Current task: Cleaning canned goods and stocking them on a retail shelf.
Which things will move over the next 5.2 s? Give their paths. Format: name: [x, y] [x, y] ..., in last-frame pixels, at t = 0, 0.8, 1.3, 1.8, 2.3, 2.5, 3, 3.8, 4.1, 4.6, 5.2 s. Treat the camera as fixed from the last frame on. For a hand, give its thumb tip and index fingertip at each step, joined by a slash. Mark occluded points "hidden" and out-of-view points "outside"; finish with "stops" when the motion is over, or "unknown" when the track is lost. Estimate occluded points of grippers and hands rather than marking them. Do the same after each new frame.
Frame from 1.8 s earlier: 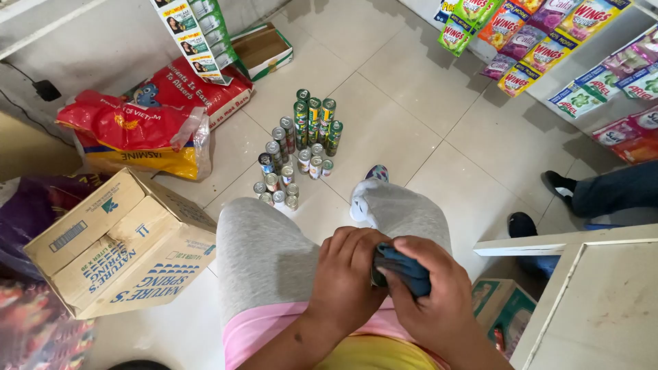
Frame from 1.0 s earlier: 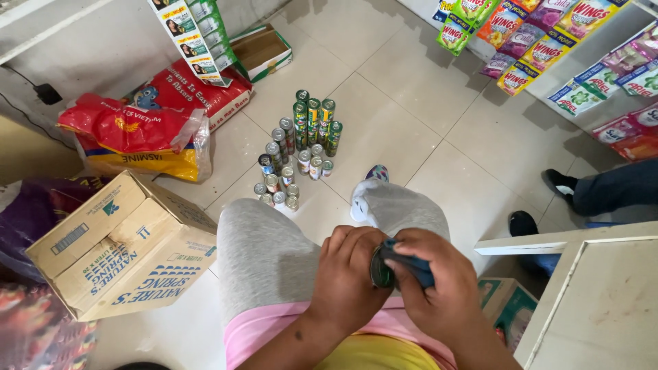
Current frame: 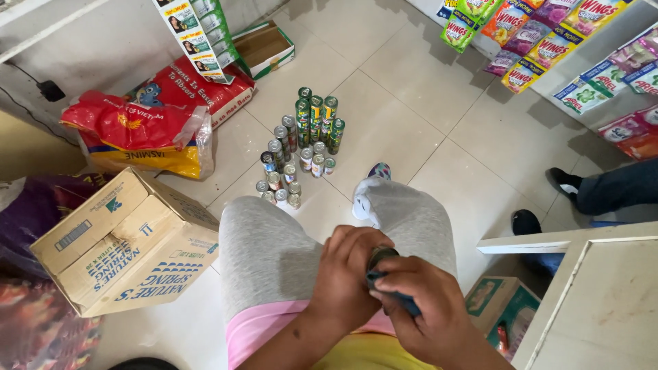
dark blue-grey cleaning cloth: [395, 292] [391, 286] [406, 262] [398, 292] [409, 266] [396, 276] [398, 298] [392, 280] [390, 276] [431, 259] [427, 269]
left hand: [388, 276]/[384, 243] [388, 281]/[385, 242] [380, 262]/[378, 234] [384, 267]/[380, 239] [392, 267]/[381, 240] [394, 279]/[384, 245] [384, 266]/[374, 236] [381, 275]/[382, 241] [377, 270]/[381, 239] [393, 278]/[382, 238] [389, 273]/[371, 234]
right hand: [373, 295]/[384, 280] [370, 291]/[382, 278] [390, 261]/[403, 245] [377, 297]/[386, 277] [391, 266]/[402, 250] [385, 275]/[392, 265] [380, 297]/[388, 281] [372, 285]/[385, 266] [376, 276]/[386, 262] [414, 257]/[436, 235] [420, 273]/[438, 246]

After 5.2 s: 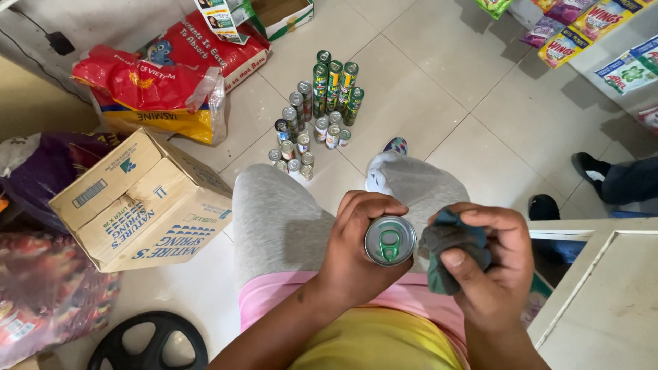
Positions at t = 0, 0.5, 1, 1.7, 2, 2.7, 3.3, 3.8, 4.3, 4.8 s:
dark blue-grey cleaning cloth: [453, 250] [435, 251] [436, 244] [448, 224] [441, 232] [412, 266] [404, 260] [406, 255] [403, 257] [414, 258]
white and orange Century Tuna can: [390, 241] [387, 239] [389, 239] [395, 239] [391, 236] [388, 230] [387, 224] [392, 224] [388, 223] [384, 229]
left hand: [409, 250]/[396, 209] [405, 244]/[391, 206] [404, 242]/[390, 204] [409, 252]/[402, 212] [402, 248]/[399, 205] [387, 234]/[389, 205] [384, 233]/[390, 204] [386, 235]/[395, 206] stops
right hand: [445, 254]/[467, 226] [424, 250]/[440, 228] [429, 239]/[434, 214] [421, 242]/[470, 185] [415, 239]/[435, 210] [405, 274]/[403, 243] [400, 262]/[392, 230] [400, 257]/[397, 226] [396, 259]/[395, 231] [411, 261]/[406, 231]

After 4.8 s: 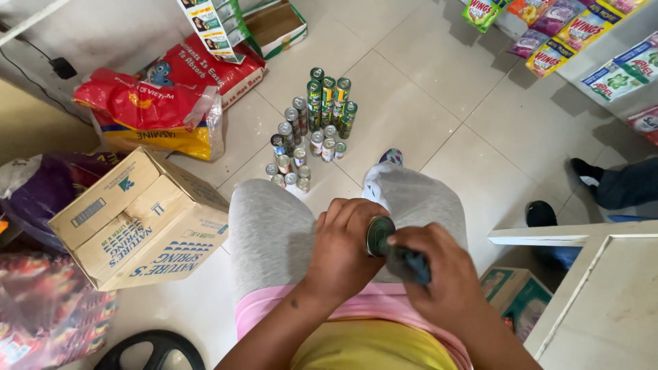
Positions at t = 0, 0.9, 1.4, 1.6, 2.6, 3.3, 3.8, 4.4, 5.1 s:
dark blue-grey cleaning cloth: [408, 264] [410, 276] [430, 149] [428, 84] outside outside outside outside outside
white and orange Century Tuna can: [378, 236] [379, 240] [350, 128] [364, 67] outside outside hidden outside outside
left hand: [383, 244]/[381, 213] [391, 255]/[383, 217] [324, 96]/[360, 115] [334, 46]/[371, 58] outside outside unknown
right hand: [405, 267]/[399, 237] [401, 278]/[393, 247] [416, 158]/[415, 137] [412, 99]/[410, 75] outside outside outside outside outside

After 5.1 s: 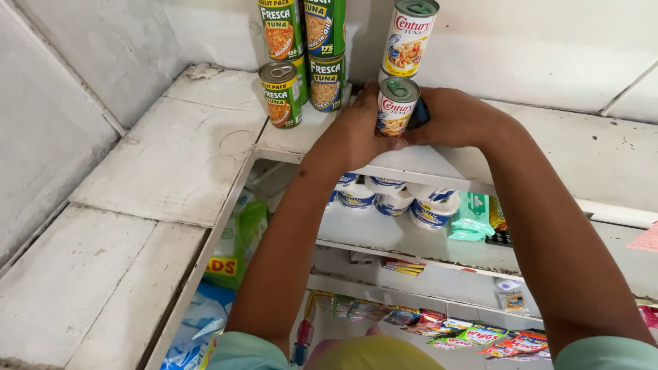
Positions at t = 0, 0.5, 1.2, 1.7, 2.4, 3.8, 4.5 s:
dark blue-grey cleaning cloth: [418, 113] [441, 73] [440, 71] [439, 70] [506, 87] [350, 67] [339, 57]
white and orange Century Tuna can: [395, 108] [398, 107] [399, 97] [400, 99] [401, 71] stops
left hand: [403, 145]/[372, 80] [407, 149]/[383, 82] [406, 138]/[378, 68] [413, 146]/[370, 64] [267, 34]/[231, 19] [256, 2]/[285, 8] outside/[280, 1]
right hand: [404, 146]/[409, 111] [428, 104]/[434, 82] [413, 92]/[419, 79] [429, 97]/[438, 76] [472, 79]/[488, 73] [342, 41]/[342, 25] [321, 44]/[329, 19]

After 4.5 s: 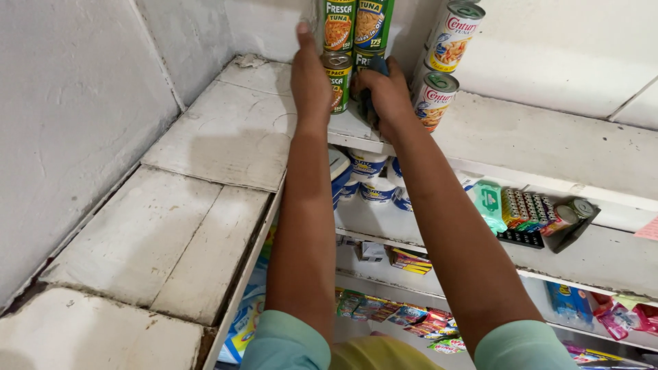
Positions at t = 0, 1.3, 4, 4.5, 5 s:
dark blue-grey cleaning cloth: [372, 90] [377, 69] outside outside outside
left hand: [303, 27]/[325, 41] outside unknown
right hand: [361, 78]/[366, 59] [363, 73]/[401, 32] outside outside outside

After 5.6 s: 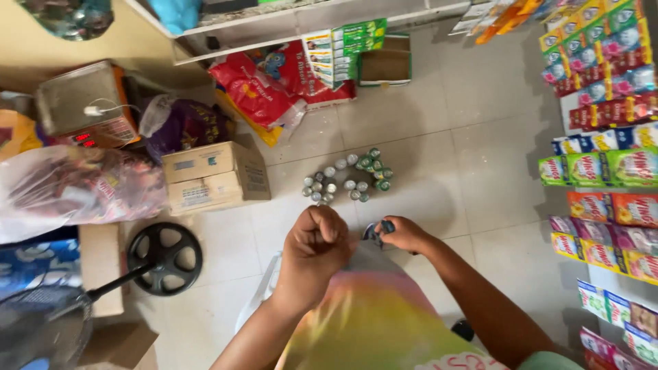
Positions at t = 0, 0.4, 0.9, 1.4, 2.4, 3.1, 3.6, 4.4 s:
dark blue-grey cleaning cloth: [385, 227] [400, 229] [356, 243] [370, 205] [343, 271] [316, 310] [290, 321] [291, 325]
white and orange Century Tuna can: hidden hidden [374, 194] [374, 194] [326, 264] [306, 291] [294, 305] [296, 307]
left hand: [344, 246]/[321, 239] [310, 246]/[314, 240] [329, 227]/[327, 224] [350, 228]/[345, 228] [329, 269]/[338, 253] [301, 280]/[318, 278] [295, 290]/[307, 294] [294, 297]/[307, 299]
right hand: [381, 235]/[378, 229] [388, 239]/[391, 237] [349, 250]/[349, 245] [362, 210]/[377, 200] [332, 266]/[338, 257] [312, 314]/[324, 310] [284, 323]/[285, 320] [291, 320]/[293, 315]

